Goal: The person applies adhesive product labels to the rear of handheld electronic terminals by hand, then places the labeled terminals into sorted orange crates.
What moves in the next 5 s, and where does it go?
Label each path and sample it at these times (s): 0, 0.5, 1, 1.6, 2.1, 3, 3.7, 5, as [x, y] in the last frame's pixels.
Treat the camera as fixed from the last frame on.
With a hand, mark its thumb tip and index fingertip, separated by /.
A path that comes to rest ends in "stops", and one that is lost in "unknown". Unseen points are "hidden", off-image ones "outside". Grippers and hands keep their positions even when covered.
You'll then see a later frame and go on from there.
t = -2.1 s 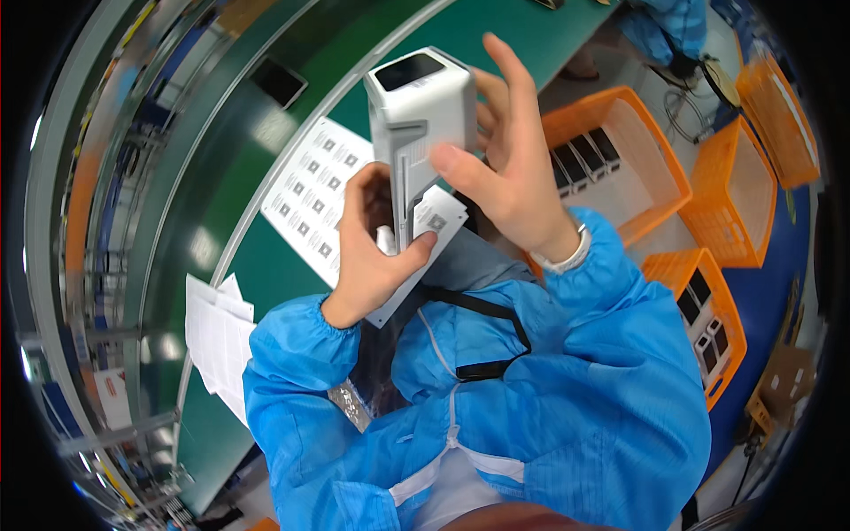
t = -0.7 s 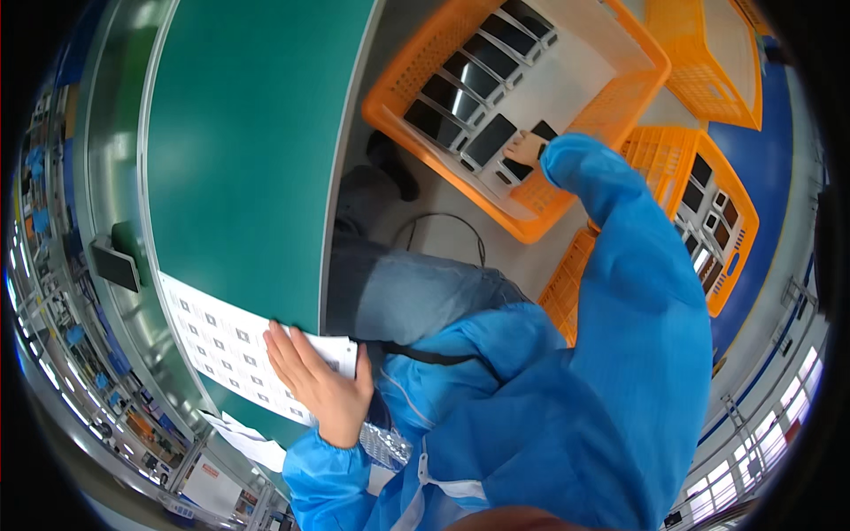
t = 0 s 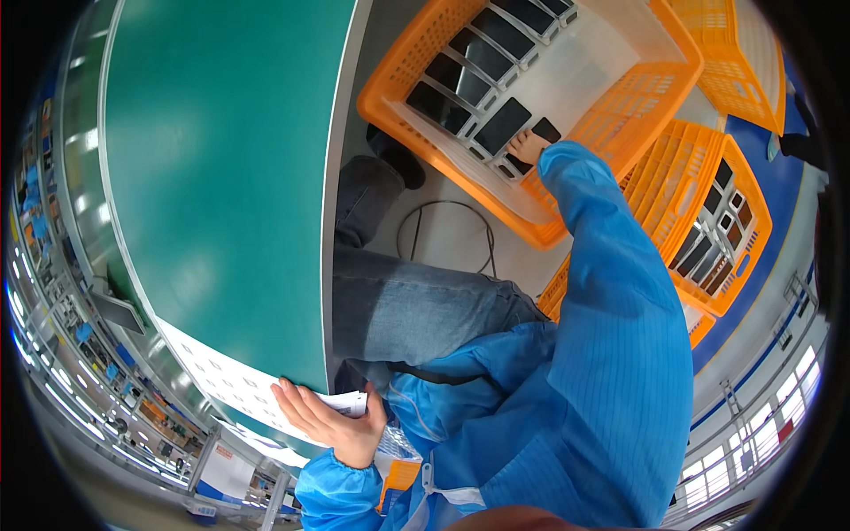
gray and white handheld terminal: [533, 146] [527, 148] [520, 176] stops
gray and white handheld terminal: [118, 312] [118, 312] [118, 312] [126, 311] [120, 293] [113, 246] stops
sheet of QR code labels: [246, 385] [252, 387] [248, 380] [248, 479] [247, 470] [282, 338] [279, 349] [280, 353]
left hand: [365, 386]/[297, 384] [361, 384]/[299, 380] [384, 409]/[346, 394] [346, 520]/[326, 522] [279, 487]/[258, 487] [220, 373]/[205, 374] [205, 382]/[194, 377] [225, 379]/[204, 378]
right hand: [517, 148]/[510, 142] [514, 158]/[507, 143] [514, 103]/[516, 72] [160, 340]/[120, 298] [125, 323]/[123, 291] [118, 290]/[131, 259] stops

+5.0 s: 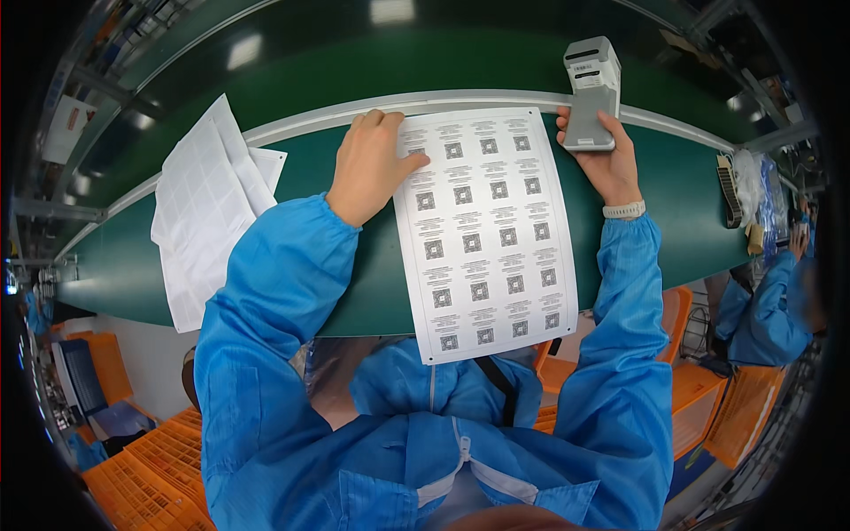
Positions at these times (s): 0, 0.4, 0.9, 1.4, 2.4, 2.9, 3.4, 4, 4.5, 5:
gray and white handheld terminal: [591, 94] [591, 93] [591, 94] [592, 94] hidden hidden [563, 122] [565, 117] [565, 116] [569, 108]
sheet of QR code labels: [487, 236] [487, 235] [488, 235] [489, 235] [483, 236] [487, 236] [491, 238] [494, 241] [506, 246] [492, 236]
left hand: [420, 158]/[400, 119] [419, 160]/[399, 117] [419, 159]/[399, 122] [418, 166]/[401, 122] [454, 373]/[485, 327] [476, 364]/[504, 333] [543, 336]/[572, 324] [540, 336]/[570, 320] [550, 337]/[566, 325] [538, 327]/[553, 307]
right hand: [600, 111]/[577, 101] [600, 111]/[577, 102] [600, 110]/[577, 101] [602, 111]/[578, 101] [597, 105]/[573, 92] [592, 99]/[571, 88] [584, 96]/[567, 89] [583, 95]/[567, 90] [584, 95]/[568, 91] [578, 98]/[560, 92]

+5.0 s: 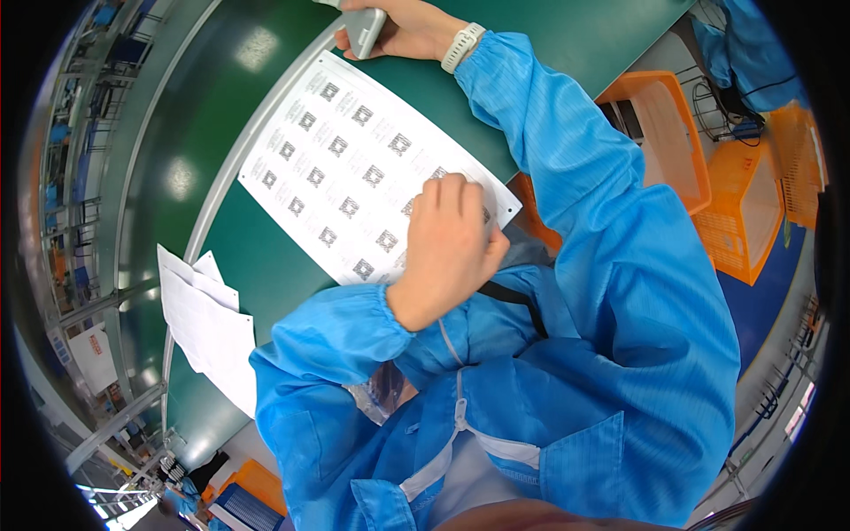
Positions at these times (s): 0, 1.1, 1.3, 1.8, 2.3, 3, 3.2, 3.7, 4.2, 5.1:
gray and white handheld terminal: [360, 20] hidden hidden hidden hidden hidden [358, 175] stops
sheet of QR code labels: [368, 186] [207, 178] [364, 181] [376, 180] [365, 246] [351, 260] [334, 235] [328, 259] [300, 256] [300, 256]
white QR code label: hidden hidden hidden hidden [310, 231] [285, 240] [388, 428] [420, 208] [451, 220] [416, 222]
left hand: [482, 229]/[479, 199] [191, 392]/[142, 414] [391, 348]/[377, 328] [416, 262]/[362, 205] [269, 252]/[309, 240] [239, 266]/[267, 250] [224, 193]/[227, 188] [267, 175]/[247, 134] [425, 269]/[426, 252] [392, 262]/[403, 245]
right hand: [341, 11]/[341, 16] [431, 159]/[404, 155] [459, 185]/[451, 138] [438, 149]/[420, 80] [340, 241]/[292, 178] [317, 252]/[274, 283] [416, 434]/[417, 436] [441, 200]/[415, 164] [475, 201]/[448, 172] [441, 230]/[425, 218]

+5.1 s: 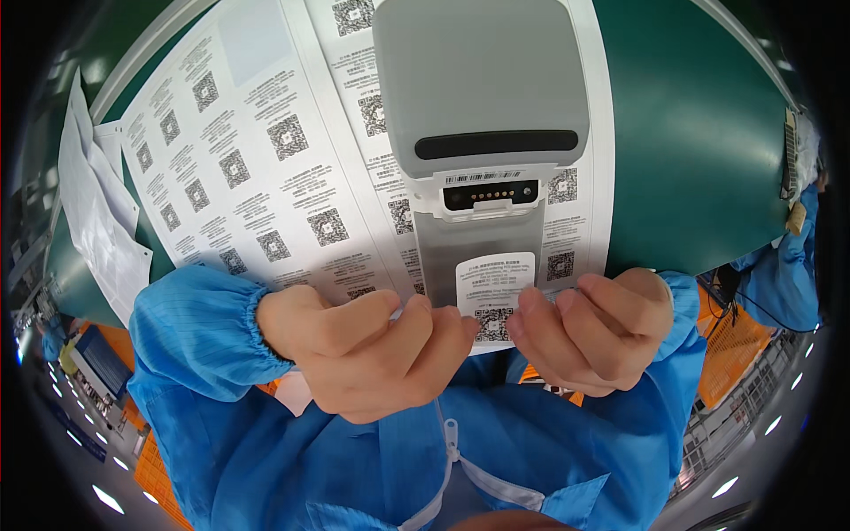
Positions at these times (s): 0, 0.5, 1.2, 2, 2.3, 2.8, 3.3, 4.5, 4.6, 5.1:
left hand: [424, 324]/[459, 322] [426, 321]/[452, 317] [431, 314]/[451, 315] [433, 313]/[451, 313] [432, 313]/[449, 312] [433, 314]/[451, 311] [433, 308]/[457, 295] [429, 319]/[450, 310] [429, 316]/[448, 306] [428, 314]/[447, 301]
right hand: [520, 333]/[516, 310] [523, 313]/[525, 294] [520, 310]/[520, 297] [521, 305]/[518, 294] [521, 305]/[518, 294] [520, 303]/[519, 291] [519, 303]/[529, 272] [529, 300]/[523, 294] [527, 299]/[521, 292] [529, 296]/[519, 287]

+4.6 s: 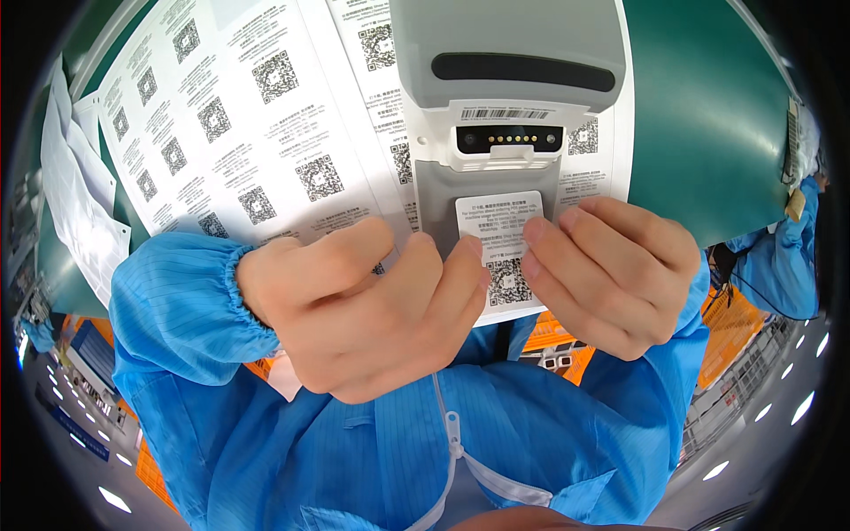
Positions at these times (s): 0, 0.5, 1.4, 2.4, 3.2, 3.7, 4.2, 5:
white QR code label: [501, 250] [499, 246] [498, 247] [502, 248] [505, 254] [505, 256] [509, 289] [497, 265]
left hand: [434, 281]/[457, 268] [432, 278]/[454, 263] [429, 277]/[452, 259] [426, 255]/[446, 243] [429, 266]/[448, 247] [416, 259]/[449, 252] [437, 278]/[454, 288] [423, 273]/[454, 275]
right hand: [542, 260]/[538, 251] [545, 258]/[536, 246] [541, 260]/[534, 245] [540, 240]/[545, 229] [528, 246]/[551, 236] [537, 254]/[567, 243] [551, 268]/[592, 242] [537, 262]/[534, 257]

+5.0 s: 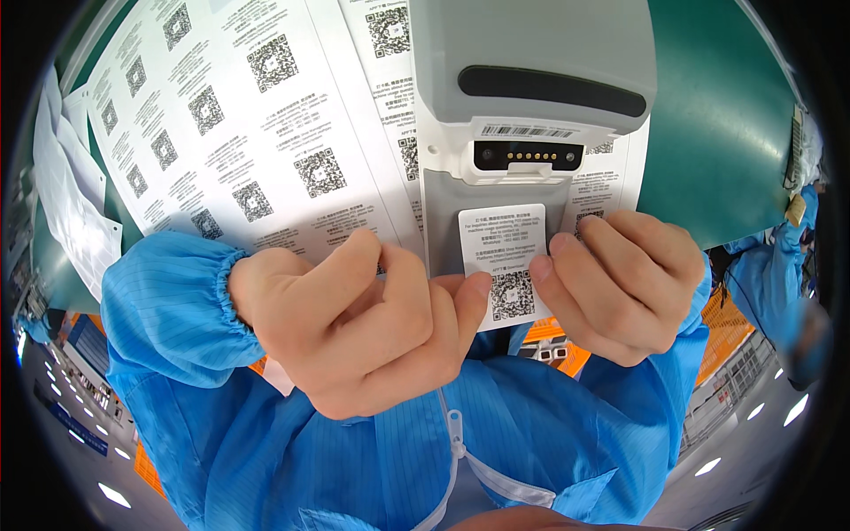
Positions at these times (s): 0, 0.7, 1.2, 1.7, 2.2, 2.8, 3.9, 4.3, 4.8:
gray and white handheld terminal: [523, 146] [523, 146] [523, 146] [523, 146] [523, 146] [517, 128] [511, 112] [517, 103] [534, 129]
white QR code label: [505, 265] [504, 264] [504, 263] [506, 261] [506, 260] [494, 236] [502, 217] [511, 214] [541, 236]
left hand: [427, 272]/[461, 276] [425, 278]/[458, 269] [423, 273]/[453, 269] [416, 276]/[452, 264] [414, 278]/[453, 262] [415, 277]/[461, 235] [438, 183]/[382, 186] [421, 138]/[378, 160] [407, 192]/[372, 206]
right hand: [545, 263]/[544, 259] [545, 262]/[544, 256] [541, 259]/[544, 257] [535, 259]/[547, 253] [538, 253]/[546, 249] [531, 283]/[546, 222] [455, 264]/[600, 236] [441, 251]/[600, 230] [481, 297]/[632, 228]

